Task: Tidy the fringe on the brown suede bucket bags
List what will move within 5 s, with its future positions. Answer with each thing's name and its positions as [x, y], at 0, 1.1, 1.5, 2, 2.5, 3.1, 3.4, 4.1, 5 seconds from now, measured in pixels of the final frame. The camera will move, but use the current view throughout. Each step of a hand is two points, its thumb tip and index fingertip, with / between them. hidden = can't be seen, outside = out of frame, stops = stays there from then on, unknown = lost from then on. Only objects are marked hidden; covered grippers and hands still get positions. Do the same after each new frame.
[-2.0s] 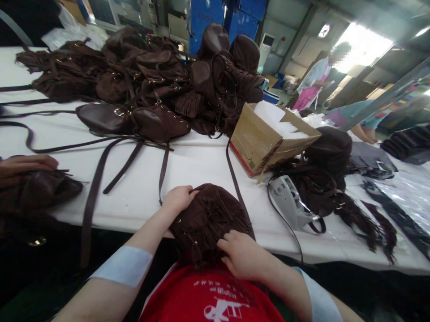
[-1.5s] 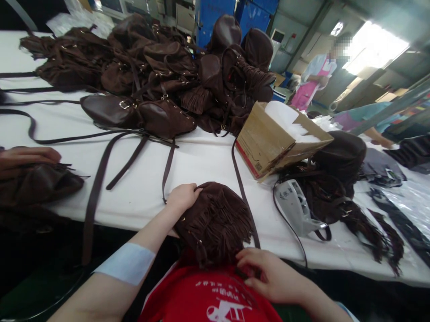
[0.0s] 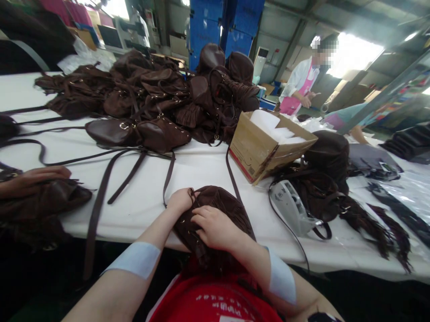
right hand: [199, 230]/[194, 224] [217, 253]/[214, 253] [233, 264]/[224, 256] [204, 237]/[204, 230] [234, 278]/[238, 278] [212, 215]/[206, 210] [234, 237]/[231, 240] [200, 231]/[196, 231] [235, 276]/[243, 282]

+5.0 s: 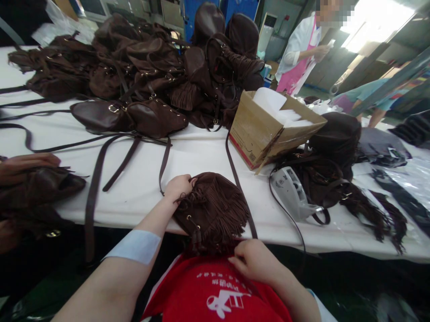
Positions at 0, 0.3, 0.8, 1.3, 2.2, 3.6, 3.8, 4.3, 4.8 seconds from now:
right hand: [232, 259]/[240, 265] [223, 237]/[219, 223] [191, 216]/[193, 214] [203, 239]/[209, 240] [215, 263]/[212, 251] [189, 221]/[176, 208] [186, 214]/[188, 211] [211, 244]/[216, 241] [217, 261]/[213, 241]

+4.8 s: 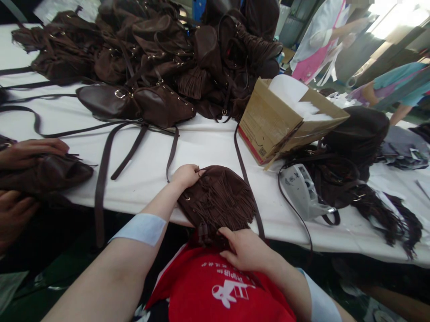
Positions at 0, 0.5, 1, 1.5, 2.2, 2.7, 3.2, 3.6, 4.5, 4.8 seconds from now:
right hand: [224, 254]/[220, 234] [217, 233]/[215, 223] [190, 198]/[195, 196] [221, 225]/[228, 225] [222, 215]/[215, 218] [214, 235]/[209, 233] [208, 247]/[207, 247] [202, 210]/[197, 204] [223, 228]/[216, 222] [201, 209]/[195, 206]

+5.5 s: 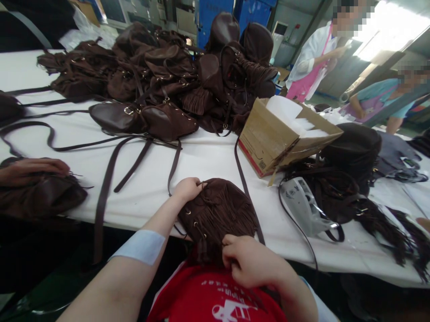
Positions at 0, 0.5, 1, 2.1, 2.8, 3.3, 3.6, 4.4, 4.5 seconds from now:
right hand: [236, 266]/[227, 269] [222, 260]/[220, 250] [222, 275]/[228, 267] [239, 277]/[230, 264] [207, 227]/[204, 227] [207, 237]/[201, 236] [211, 259]/[204, 257] [216, 225]/[211, 222] [223, 233]/[218, 233]

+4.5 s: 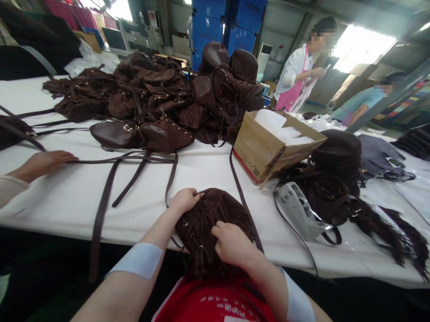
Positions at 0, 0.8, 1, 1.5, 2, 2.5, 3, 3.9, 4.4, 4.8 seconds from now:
right hand: [221, 242]/[216, 242] [237, 254]/[230, 230] [236, 241]/[232, 232] [229, 270]/[237, 269] [250, 295]/[242, 280] [206, 234]/[206, 232] [191, 248]/[183, 242] [225, 267]/[221, 251] [225, 285]/[235, 282] [209, 239]/[210, 231]

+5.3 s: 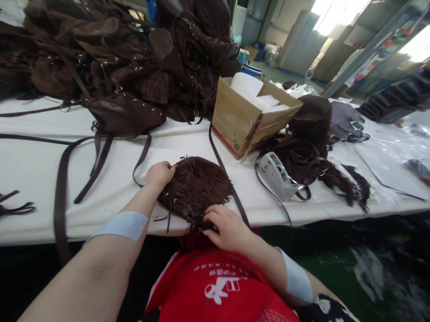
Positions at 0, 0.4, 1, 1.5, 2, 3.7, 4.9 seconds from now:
right hand: [207, 233]/[205, 225] [192, 222]/[193, 210] [208, 214]/[196, 214] [217, 224]/[211, 233] [256, 265]/[253, 267] [201, 213]/[197, 197] [203, 209]/[201, 210]

